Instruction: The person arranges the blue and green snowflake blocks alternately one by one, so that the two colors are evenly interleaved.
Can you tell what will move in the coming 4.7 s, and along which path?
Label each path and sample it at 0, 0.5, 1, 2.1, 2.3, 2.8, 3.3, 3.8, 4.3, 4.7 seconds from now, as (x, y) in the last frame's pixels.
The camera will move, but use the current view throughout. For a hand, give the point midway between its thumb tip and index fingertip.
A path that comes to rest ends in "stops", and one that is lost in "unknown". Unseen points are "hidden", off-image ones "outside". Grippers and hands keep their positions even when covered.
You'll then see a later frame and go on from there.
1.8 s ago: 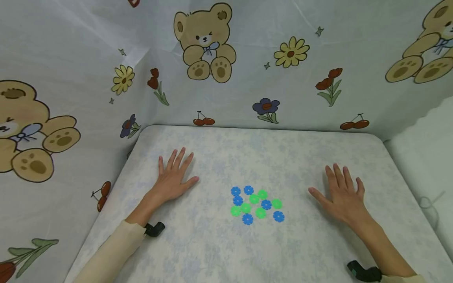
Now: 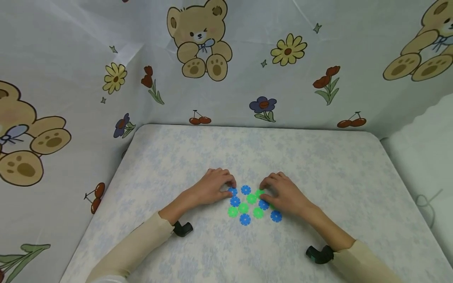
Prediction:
blue snowflake block: (233, 192) (230, 185) (216, 164) (212, 160) stops
green snowflake block: (260, 194) (259, 194) (260, 194) (260, 195) (260, 194) (259, 188) (245, 173) (231, 165) (223, 161) (223, 160)
left hand: (237, 193) (233, 183) (218, 161) stops
right hand: (264, 194) (264, 195) (263, 195) (263, 195) (263, 195) (264, 186) (250, 172) (234, 162) (225, 158) (225, 161)

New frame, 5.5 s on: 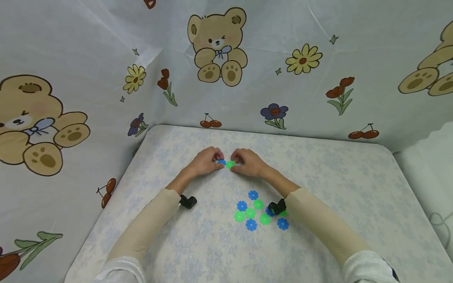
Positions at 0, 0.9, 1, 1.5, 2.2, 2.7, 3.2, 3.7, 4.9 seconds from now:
blue snowflake block: (253, 195) (253, 195) (254, 196) (254, 195) (249, 180) (242, 170) (238, 167) stops
left hand: (226, 163) (233, 164) (234, 164) stops
right hand: (235, 165) (256, 195) (256, 197) (256, 195) (253, 178) (246, 168) (242, 164) (241, 167) (257, 191)

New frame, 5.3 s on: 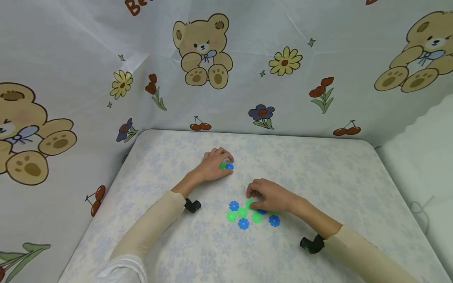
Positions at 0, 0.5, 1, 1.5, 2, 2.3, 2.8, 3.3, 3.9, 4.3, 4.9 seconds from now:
green snowflake block: (250, 204) (249, 203) (247, 188) (240, 175) (237, 169) stops
right hand: (252, 205) (251, 205) (251, 187) (245, 174) (241, 168) (240, 168) (239, 170) (241, 176) (235, 208) (235, 207) (237, 202)

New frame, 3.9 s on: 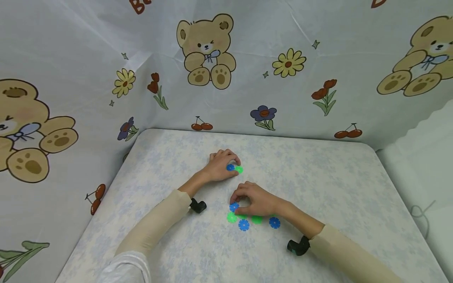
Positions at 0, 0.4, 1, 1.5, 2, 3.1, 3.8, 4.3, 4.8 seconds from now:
blue snowflake block: (234, 207) (234, 207) (238, 201) (241, 194) (246, 185) (248, 171) stops
left hand: (242, 169) (242, 169) (242, 170) (242, 170) (242, 170) (242, 170) (242, 170) (245, 170) (251, 171)
right hand: (236, 209) (236, 208) (239, 203) (243, 195) (247, 185) (250, 171) (248, 176) (236, 215) (233, 216)

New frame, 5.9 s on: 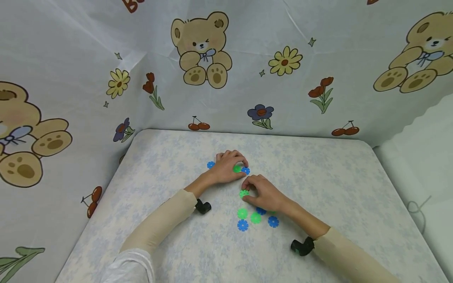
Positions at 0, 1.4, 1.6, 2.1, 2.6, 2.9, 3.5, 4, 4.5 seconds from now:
green snowflake block: (244, 194) (256, 172) stops
blue snowflake block: (243, 225) (243, 225) (243, 225) (243, 225) (243, 225) (243, 225) (243, 225) (244, 217) (249, 204)
left hand: (249, 171) (250, 171) (250, 171) (250, 171) (249, 171) (250, 171) (258, 170) stops
right hand: (246, 196) (258, 173) (257, 173) (256, 172) (254, 180) (249, 213) (244, 228) (247, 217) (252, 203)

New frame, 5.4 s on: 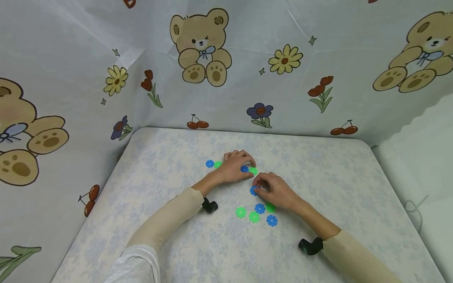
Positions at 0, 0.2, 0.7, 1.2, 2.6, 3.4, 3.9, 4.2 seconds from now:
blue snowflake block: (254, 190) (256, 186) (262, 174) stops
green snowflake block: (241, 212) (241, 212) (241, 212) (241, 212) (242, 212) (249, 202) (262, 190) (267, 185)
right hand: (257, 189) (259, 186) (266, 173) (265, 170) (243, 213) (250, 203) (264, 191) (269, 187)

